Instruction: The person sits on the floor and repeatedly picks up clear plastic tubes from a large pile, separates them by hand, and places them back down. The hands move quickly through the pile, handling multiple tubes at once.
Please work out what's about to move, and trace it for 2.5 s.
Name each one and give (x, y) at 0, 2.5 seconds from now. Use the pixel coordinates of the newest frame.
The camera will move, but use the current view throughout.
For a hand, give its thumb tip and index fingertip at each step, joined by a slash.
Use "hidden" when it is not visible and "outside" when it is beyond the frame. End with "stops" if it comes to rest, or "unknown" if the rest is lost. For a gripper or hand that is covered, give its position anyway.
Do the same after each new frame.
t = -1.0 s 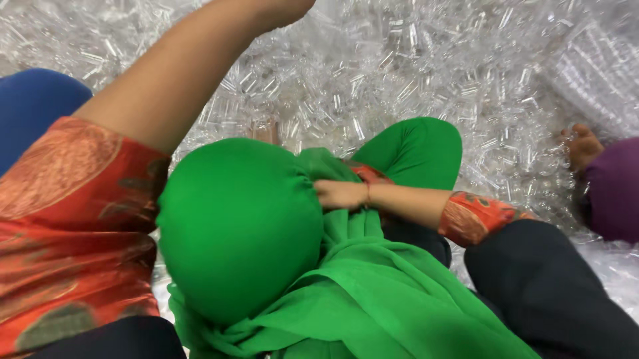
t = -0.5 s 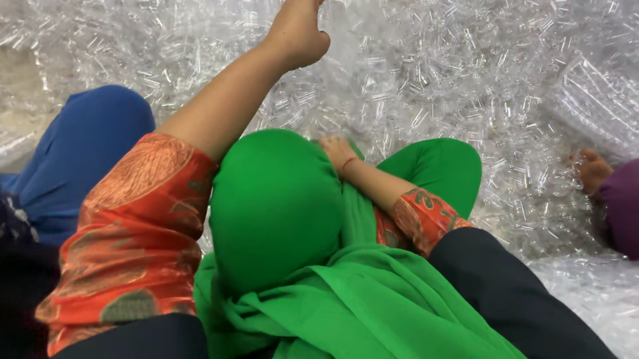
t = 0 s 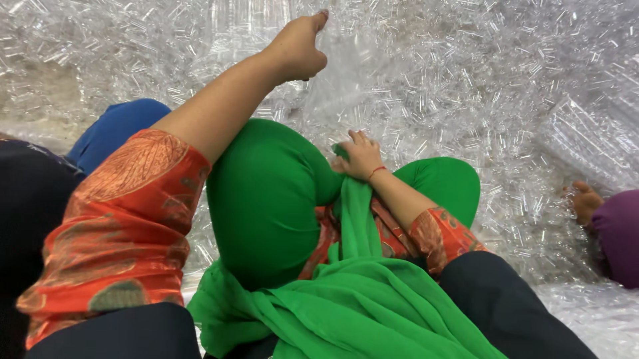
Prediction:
left hand: (309, 61)/(322, 17) (261, 232)/(276, 212)

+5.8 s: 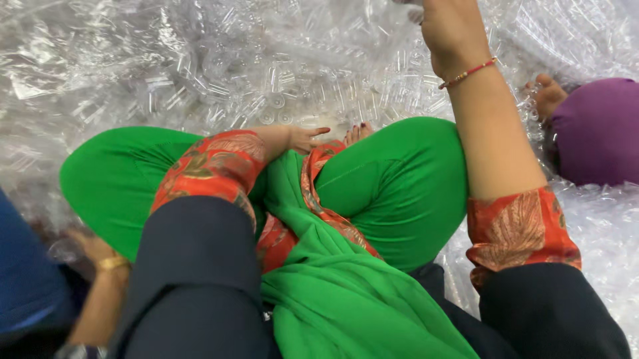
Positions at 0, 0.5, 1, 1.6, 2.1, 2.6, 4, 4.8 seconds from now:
clear plastic bag: (359, 35) (347, 28) (331, 20) (304, 32) (316, 38) (315, 41) hidden hidden
left hand: (309, 162)/(325, 163) (303, 115)/(301, 108) (137, 151)/(133, 130) (119, 161)/(113, 148) outside (201, 85)/(208, 76) (260, 231)/(255, 193) (284, 217)/(279, 194)

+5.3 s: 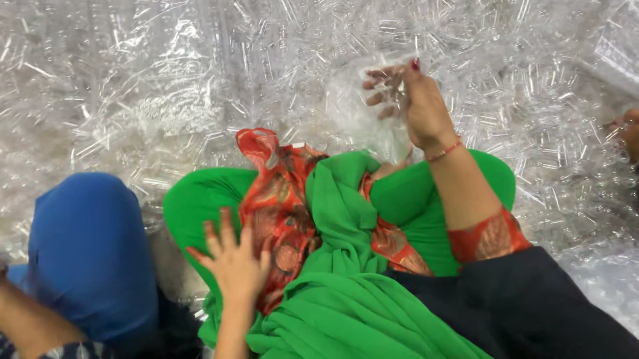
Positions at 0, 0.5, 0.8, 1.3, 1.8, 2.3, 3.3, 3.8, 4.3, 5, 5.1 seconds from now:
clear plastic bag: (367, 105) (336, 70) (323, 184) (306, 175) (303, 210) (312, 200) stops
bunch of clear plastic tubes: hidden hidden hidden hidden hidden hidden (326, 139) (282, 128) (312, 144) (306, 156) (306, 156)
left hand: (277, 243)/(261, 218) (251, 225)/(239, 204) (294, 206)/(275, 166) (248, 146)/(241, 113) (340, 182)/(335, 146) (292, 99)/(283, 73) (306, 142)/(309, 123) (270, 121)/(264, 110) (313, 145)/(303, 109) (301, 128)/(321, 116) (304, 129)/(318, 112)
right hand: (414, 62)/(376, 73) (377, 94)/(348, 62) (314, 271)/(300, 262) (307, 285)/(289, 281) (332, 222)/(318, 204) (322, 97)/(318, 59) (334, 148)/(336, 121) (338, 122)/(339, 106) (325, 133)/(324, 132) (366, 88)/(375, 70) (352, 95)/(359, 78)

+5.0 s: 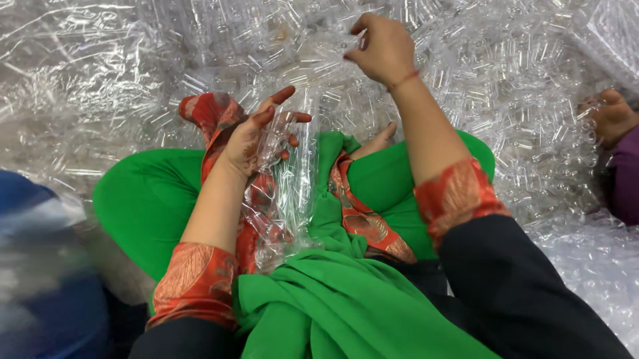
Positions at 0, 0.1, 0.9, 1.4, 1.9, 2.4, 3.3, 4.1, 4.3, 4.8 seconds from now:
bunch of clear plastic tubes: (277, 138) (277, 137) (275, 133) (284, 129) (266, 112) (276, 122) (276, 115) (275, 130) (288, 126) (299, 113)
left hand: (270, 106)/(292, 88) (274, 109)/(289, 83) (264, 99)/(291, 84) (279, 119)/(294, 79) (249, 96)/(249, 62) (254, 114)/(273, 65) (263, 105)/(264, 59) (262, 99)/(277, 76) (284, 111)/(288, 76) (299, 123)/(302, 88)
right hand: (344, 54)/(354, 32) (328, 65)/(337, 45) (340, 43)/(338, 24) (312, 94)/(300, 75) (326, 79)/(318, 52) (341, 45)/(355, 13) (349, 52)/(357, 41) (377, 22)/(369, 41) (367, 37)/(351, 51) (327, 94)/(326, 91)

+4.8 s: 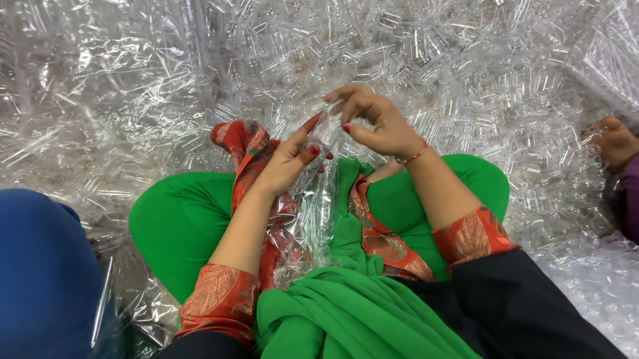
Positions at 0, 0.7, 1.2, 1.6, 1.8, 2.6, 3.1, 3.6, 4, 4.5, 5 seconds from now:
bunch of clear plastic tubes: (319, 140) (288, 127) (302, 122) (324, 118) (306, 111) (320, 103) (310, 97) (363, 95) (361, 100) (366, 93) (300, 98)
left hand: (319, 149)/(322, 116) (295, 143)/(295, 129) (308, 137)/(306, 123) (323, 149)/(310, 120) (313, 137)/(300, 112) (323, 143)/(307, 116) (315, 135)/(300, 113) (334, 158)/(321, 120) (333, 160)/(322, 119) (332, 159)/(320, 118) (315, 150)/(309, 119)
right hand: (348, 122)/(348, 119) (350, 75)/(354, 63) (365, 57)/(365, 40) (358, 90)/(347, 76) (354, 52)/(357, 37) (349, 76)/(318, 31) (304, 43)/(314, 29) (423, 58)/(406, 67) (417, 90)/(403, 87) (443, 7)/(432, 24) (318, 188)/(324, 150)

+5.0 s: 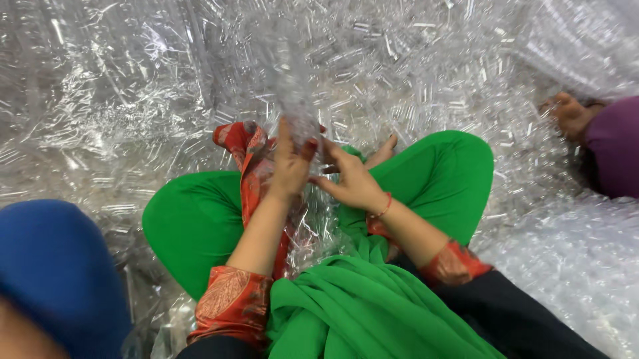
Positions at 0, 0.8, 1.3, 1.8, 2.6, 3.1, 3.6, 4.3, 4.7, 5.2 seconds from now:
clear plastic bag: (315, 219) (314, 188) (312, 202) (314, 220) (318, 214) (335, 216) (343, 210) (320, 191) (302, 182) (304, 187)
bunch of clear plastic tubes: (295, 95) (410, 67) (401, 109) (426, 161) (471, 202) (447, 195) (425, 270) (325, 220) (289, 198) (297, 190)
left hand: (314, 141)/(303, 116) (342, 247)/(319, 185) (292, 227)/(284, 207) (327, 280)/(313, 228) (300, 267)/(304, 255) (300, 274)/(301, 270) (303, 252)/(328, 217) (317, 265)/(325, 226) (314, 276)/(312, 246) (331, 291)/(334, 271)
right hand: (321, 178)/(321, 141) (354, 143)/(359, 124) (366, 197)/(362, 161) (378, 248)/(372, 214) (376, 259)/(392, 237) (372, 242)/(386, 227) (375, 311)/(376, 285) (365, 285)/(354, 235) (323, 278)/(310, 243) (313, 257)/(307, 222)

